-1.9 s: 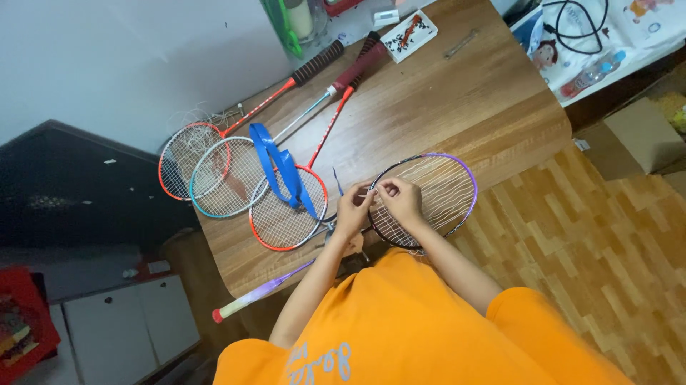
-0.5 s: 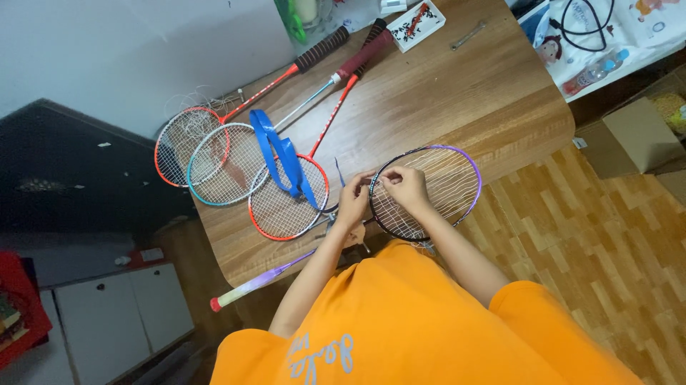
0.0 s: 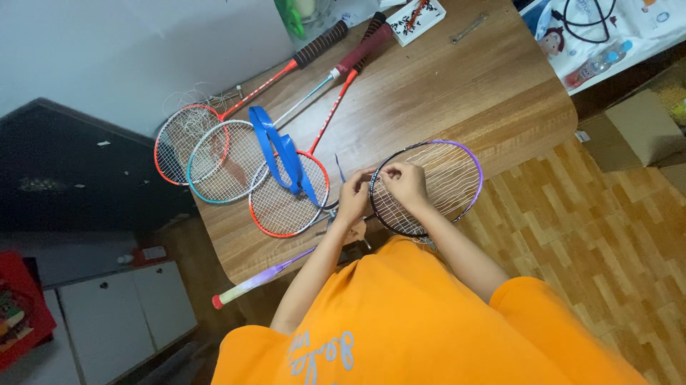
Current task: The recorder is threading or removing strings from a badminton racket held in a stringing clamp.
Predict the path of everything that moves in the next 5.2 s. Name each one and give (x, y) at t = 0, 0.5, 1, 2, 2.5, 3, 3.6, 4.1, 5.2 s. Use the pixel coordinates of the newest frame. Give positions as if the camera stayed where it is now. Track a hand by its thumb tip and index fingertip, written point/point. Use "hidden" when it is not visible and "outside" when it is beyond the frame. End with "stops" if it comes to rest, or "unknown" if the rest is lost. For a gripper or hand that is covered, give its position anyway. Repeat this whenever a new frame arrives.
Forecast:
white racket string: (379, 176) (380, 176) (378, 177) (390, 195) (413, 260) (422, 279) (424, 279) (432, 276) (400, 229)
left hand: (365, 186)/(376, 167) (365, 185)/(376, 167) (364, 186)/(376, 167) (390, 191)/(389, 191) (379, 202)/(383, 207) (399, 274)/(403, 275) (380, 295)/(387, 296) (384, 249)/(387, 249) (363, 184)/(360, 180)
right hand: (383, 176)/(382, 173) (383, 175)/(382, 172) (382, 176)/(383, 172) (394, 200)/(395, 193) (443, 270)/(439, 263) (452, 268)/(451, 265) (416, 218)/(433, 219) (453, 257)/(427, 241) (384, 191)/(383, 188)

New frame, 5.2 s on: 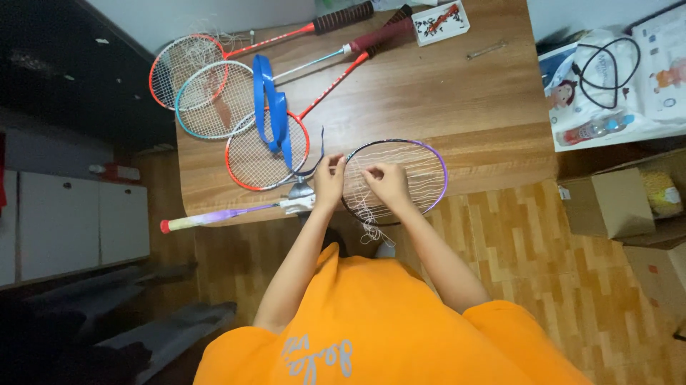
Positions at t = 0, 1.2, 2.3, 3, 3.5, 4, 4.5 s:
left hand: (345, 160)/(344, 156) (351, 163)/(354, 152) (357, 159)/(354, 152) (357, 157)/(353, 149) (363, 158)/(356, 147) (359, 156)/(354, 145) (357, 154)/(355, 147)

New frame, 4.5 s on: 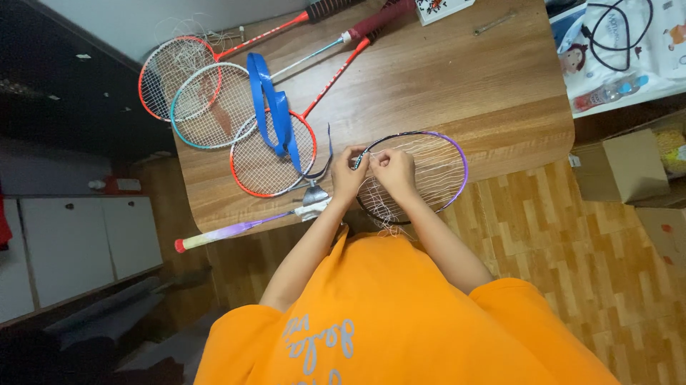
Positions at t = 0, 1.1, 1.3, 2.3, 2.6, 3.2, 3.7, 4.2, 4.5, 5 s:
right hand: (376, 163)/(375, 164) (377, 162)/(376, 163) (376, 162)/(375, 163) (378, 161)/(377, 164) (376, 160)/(375, 164) (377, 160)/(375, 162) (374, 154)/(376, 150) stops

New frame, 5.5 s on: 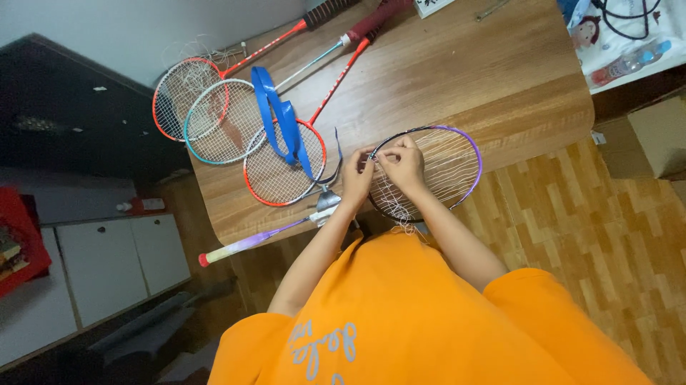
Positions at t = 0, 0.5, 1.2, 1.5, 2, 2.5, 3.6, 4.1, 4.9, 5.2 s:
white racket string: (399, 210) (401, 208) (401, 208) (401, 207) (400, 208) (403, 209) (396, 227) (413, 248) (423, 254) (414, 250)
left hand: (371, 161)/(374, 147) (372, 161)/(376, 147) (375, 160)/(378, 148) (375, 160)/(378, 147) (375, 161)/(378, 148) (370, 154)/(375, 148) (322, 167)/(318, 174) (346, 283)/(344, 281) (358, 179)/(370, 175) (343, 270)/(351, 305)
right hand: (381, 156)/(383, 153) (381, 155)/(384, 153) (382, 155)/(384, 154) (382, 155)/(383, 154) (382, 156)/(383, 153) (382, 154)/(384, 151) (364, 135)/(372, 130) (407, 4)/(402, 34) (459, 126)/(477, 120) (378, 165)/(376, 143)

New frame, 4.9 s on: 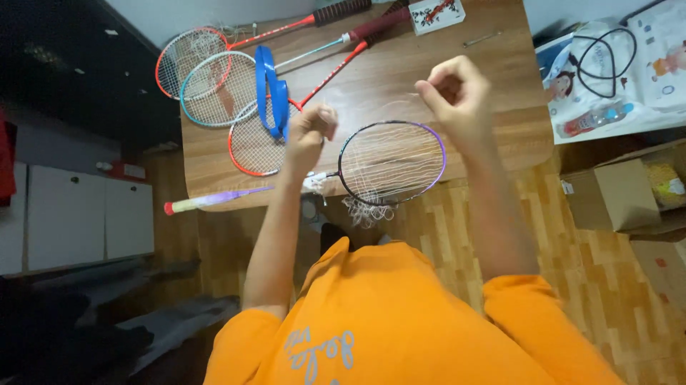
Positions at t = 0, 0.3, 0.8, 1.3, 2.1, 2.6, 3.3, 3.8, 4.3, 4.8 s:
white racket string: (369, 210) (364, 212) (341, 224) (352, 221) (291, 221) (285, 277) (319, 221) (326, 184) (344, 188) (344, 185)
left hand: (324, 133)/(333, 126) (282, 178)/(282, 212) (303, 250)/(309, 251) (226, 191)/(218, 173) (278, 241)/(286, 245) (267, 289)/(273, 295) (317, 181)/(299, 154) (323, 144)/(335, 141) (325, 146)/(336, 144) (299, 112)/(311, 124)
right hand: (418, 89)/(432, 84) (351, 142)/(353, 122) (359, 35)/(353, 53) (464, 36)/(442, 65) (366, 129)/(360, 102) (354, 81)/(350, 85) (315, 98)/(302, 125) (346, 164)/(313, 156) (387, 203)/(386, 209) (437, 312)/(441, 309)

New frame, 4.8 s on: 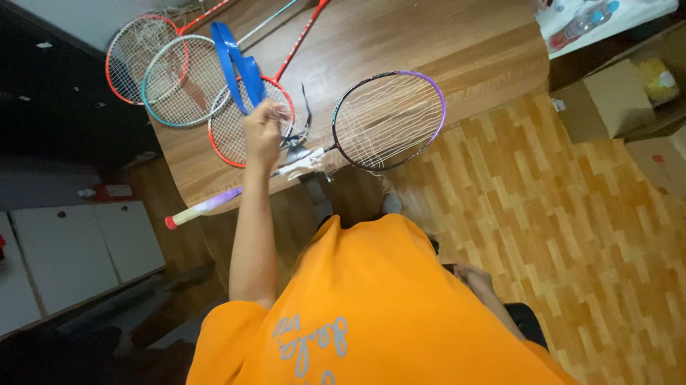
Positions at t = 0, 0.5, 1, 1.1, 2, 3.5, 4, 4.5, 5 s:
white racket string: (338, 166) (263, 221) (274, 222) (271, 217) (272, 212) (214, 181) (373, 184) (374, 186) (377, 193)
left hand: (272, 107)/(288, 116) (63, 263)/(92, 260) (168, 351)/(181, 349) (154, 355)/(169, 353) (135, 351)/(176, 337) (43, 307)/(19, 301) (101, 210)/(73, 194) (377, 190)/(379, 191) (375, 195)/(372, 193)
right hand: (455, 264)/(457, 260) (398, 177)/(398, 164) (444, 244)/(440, 242) (460, 261)/(455, 264) (454, 256)/(450, 257) (389, 174)/(389, 172) (381, 181)/(382, 179) (381, 185)/(383, 183) (389, 195)/(391, 197)

